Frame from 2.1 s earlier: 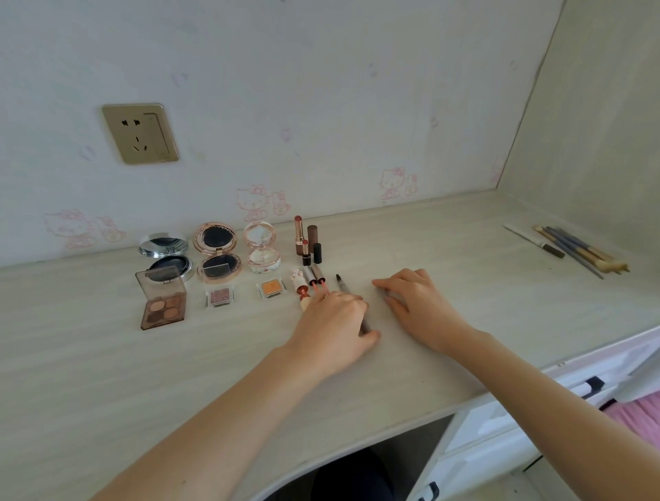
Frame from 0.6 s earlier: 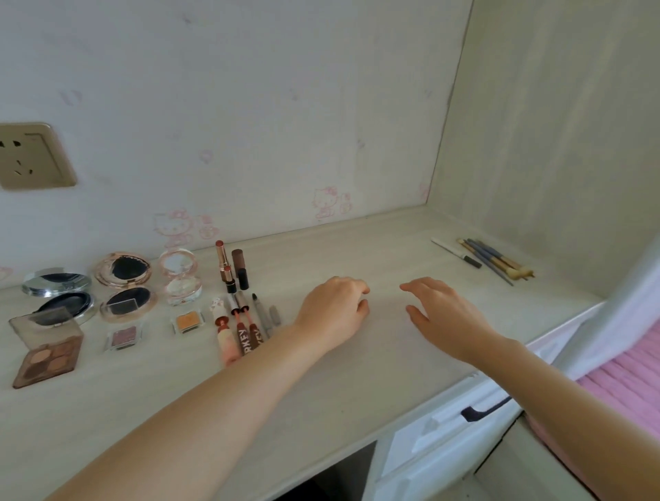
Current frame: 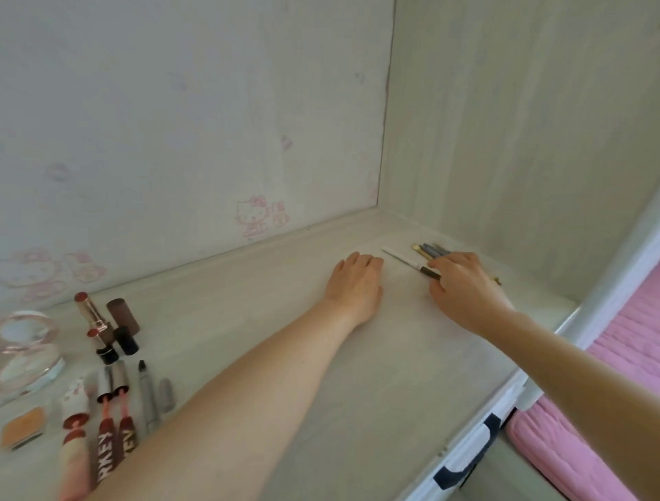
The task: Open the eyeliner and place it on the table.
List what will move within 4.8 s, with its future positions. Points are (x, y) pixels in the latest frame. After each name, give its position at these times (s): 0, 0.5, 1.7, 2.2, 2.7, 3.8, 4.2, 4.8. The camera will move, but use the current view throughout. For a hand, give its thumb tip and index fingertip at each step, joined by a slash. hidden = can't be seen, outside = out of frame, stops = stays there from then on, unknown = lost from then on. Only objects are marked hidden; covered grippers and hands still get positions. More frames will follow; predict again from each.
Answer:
white eyeliner pen: (403, 260) (409, 268) (52, 405) outside outside hidden hidden outside
dark gray eyeliner cap: (430, 273) (422, 273) (143, 389) outside outside outside outside outside
left hand: (372, 278)/(377, 256) (386, 265)/(404, 253) (69, 419)/(79, 396) outside outside outside outside outside
right hand: (436, 278)/(432, 265) (427, 271)/(428, 271) (157, 362)/(131, 416) outside outside outside outside outside

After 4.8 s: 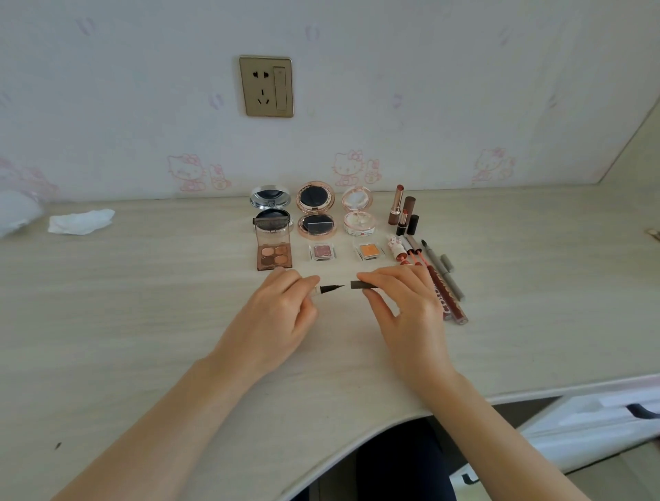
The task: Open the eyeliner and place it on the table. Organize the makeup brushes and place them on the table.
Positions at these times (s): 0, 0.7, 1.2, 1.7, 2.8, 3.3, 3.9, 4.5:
white eyeliner pen: (316, 291) (339, 267) (438, 282) (484, 262) (459, 259) (454, 256) stops
dark gray eyeliner cap: (362, 285) (387, 273) (490, 267) (508, 274) (480, 267) (465, 261) stops
left hand: (307, 291)/(313, 276) (338, 285)/(353, 288) (466, 320)/(465, 255) (535, 303)/(500, 272) (482, 298)/(468, 296) (485, 285)/(472, 273) (504, 272)/(503, 265) (607, 284)/(614, 281)
right hand: (368, 286)/(365, 273) (393, 281)/(381, 265) (496, 276)/(481, 259) (513, 278)/(503, 266) (491, 272)/(476, 260) (477, 270)/(463, 253) (538, 285)/(526, 264) outside/(652, 280)

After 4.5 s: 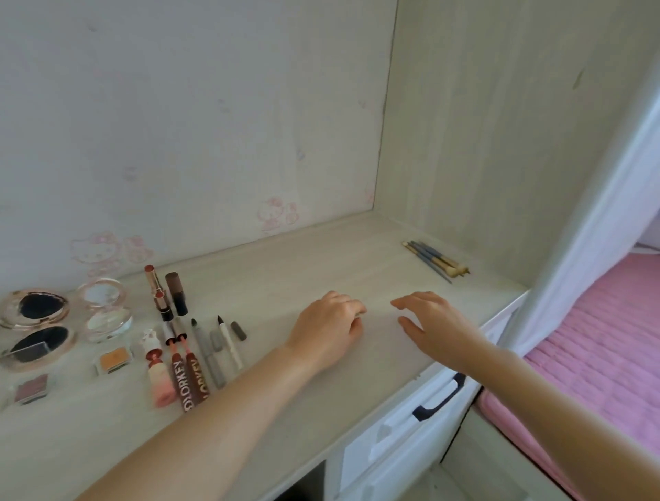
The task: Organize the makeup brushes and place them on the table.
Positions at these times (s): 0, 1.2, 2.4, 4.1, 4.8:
pair of thick blue makeup brushes: (436, 258) (436, 258) (432, 260) (436, 265) (372, 257)
slim blue makeup brush: (428, 262) (428, 262) hidden (439, 244) (371, 231)
bunch of thin blue makeup brushes: (441, 255) (439, 252) (439, 242) (469, 249) (424, 249)
left hand: (356, 314)/(365, 307) (423, 253)/(405, 250) (419, 250)/(408, 250) (438, 256)/(428, 255) (371, 243)/(377, 255)
right hand: (398, 314)/(390, 297) (438, 255)/(445, 255) (431, 256)/(436, 258) (471, 253)/(468, 265) (430, 261)/(415, 268)

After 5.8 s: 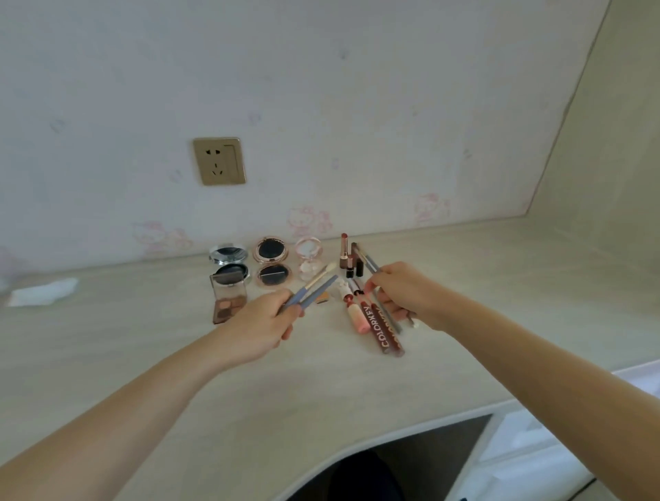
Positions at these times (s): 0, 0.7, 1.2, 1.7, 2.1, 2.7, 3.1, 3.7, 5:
pair of thick blue makeup brushes: (307, 300) (273, 349) (275, 354) (261, 357) (261, 357) (261, 357) (261, 357) (261, 357) (281, 343)
slim blue makeup brush: (301, 293) (275, 354) (275, 363) (265, 345) (228, 330) (216, 394) (233, 398) (284, 380) (284, 350)
bunch of thin blue makeup brushes: (373, 268) (320, 307) (317, 310) (317, 305) (300, 303) (266, 327) (262, 338) (263, 340) (282, 332)
left hand: (301, 303)/(302, 316) (264, 356)/(266, 343) (260, 366)/(266, 338) (248, 351)/(246, 343) (222, 340)/(232, 320) (224, 377)/(249, 372) (217, 396)/(230, 369) (262, 394)/(262, 390) (256, 351)/(269, 317)
right hand: (379, 285)/(366, 293) (323, 313)/(316, 330) (321, 319)/(314, 334) (320, 312)/(315, 328) (305, 308)/(301, 322) (267, 324)/(267, 328) (264, 339)/(265, 339) (266, 339)/(264, 340) (299, 351)/(289, 321)

